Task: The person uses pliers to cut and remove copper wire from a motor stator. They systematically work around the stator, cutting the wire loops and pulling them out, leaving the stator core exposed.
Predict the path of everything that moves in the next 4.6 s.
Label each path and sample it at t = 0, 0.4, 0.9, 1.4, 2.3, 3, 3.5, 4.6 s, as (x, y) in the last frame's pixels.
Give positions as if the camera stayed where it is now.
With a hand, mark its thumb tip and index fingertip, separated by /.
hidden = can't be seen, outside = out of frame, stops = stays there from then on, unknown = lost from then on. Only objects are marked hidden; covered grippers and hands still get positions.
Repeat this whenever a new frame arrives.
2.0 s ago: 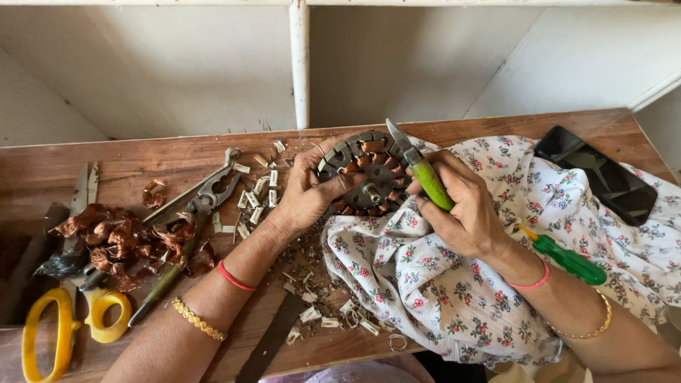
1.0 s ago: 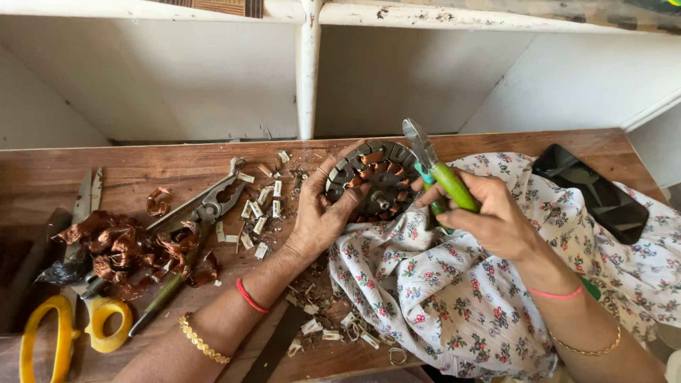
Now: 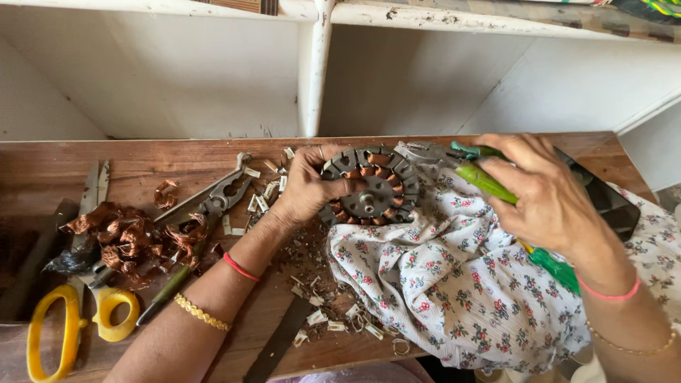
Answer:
green-handled cutting pliers: (466, 165) (471, 157) (465, 143) (463, 133) (462, 134) (460, 130) (460, 126) (472, 135)
left hand: (360, 189)/(362, 163) (373, 187)/(369, 145) (377, 189)/(372, 147) (378, 188)/(372, 151) (377, 188)/(373, 153) (380, 189)/(374, 153) (380, 189)/(374, 151) (378, 187)/(372, 146)
right hand: (490, 190)/(470, 165) (527, 181)/(489, 154) (530, 159)/(487, 139) (524, 143)/(482, 130) (514, 133)/(506, 126) (496, 115)/(497, 109) (469, 145)/(491, 96) (536, 137)/(515, 113)

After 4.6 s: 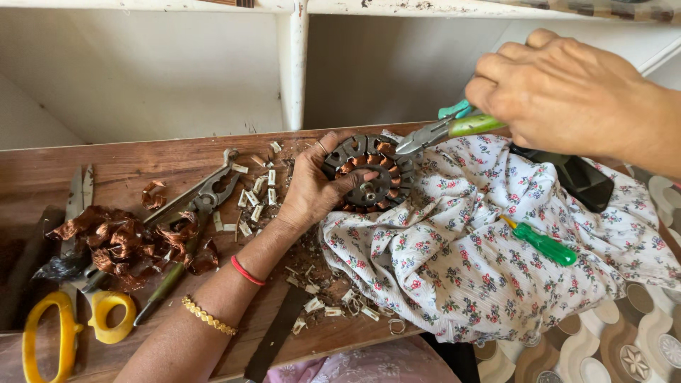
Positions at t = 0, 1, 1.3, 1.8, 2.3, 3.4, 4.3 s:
green-handled cutting pliers: (458, 121) (449, 120) (450, 122) (448, 126) (448, 127) (450, 123) (450, 138)
right hand: (518, 120)/(497, 98) (492, 115)/(494, 103) (484, 108)/(500, 101) (488, 115)/(504, 105) (492, 119)/(508, 112) (496, 113)/(488, 98) (486, 142)/(485, 116)

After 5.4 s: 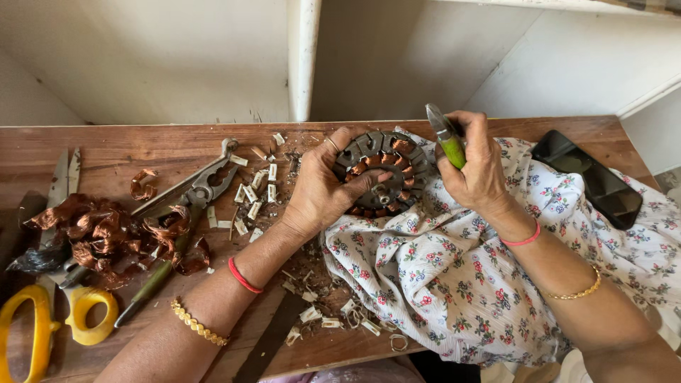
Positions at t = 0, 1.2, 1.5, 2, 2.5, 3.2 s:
round motor stator with copper coils: (380, 176) (380, 175) (379, 172) (374, 158) (375, 176) (375, 172)
green-handled cutting pliers: (450, 141) (435, 150) (436, 152) (449, 140) (455, 154) (488, 126)
left hand: (384, 177)/(378, 141) (378, 178)/(377, 140) (376, 176)/(373, 139) (369, 163)/(358, 127) (372, 176)/(361, 148) (375, 175)/(345, 152)
right hand: (448, 149)/(453, 117) (438, 162)/(442, 131) (438, 162)/(442, 130) (438, 148)/(453, 119) (455, 150)/(473, 141) (489, 139)/(496, 127)

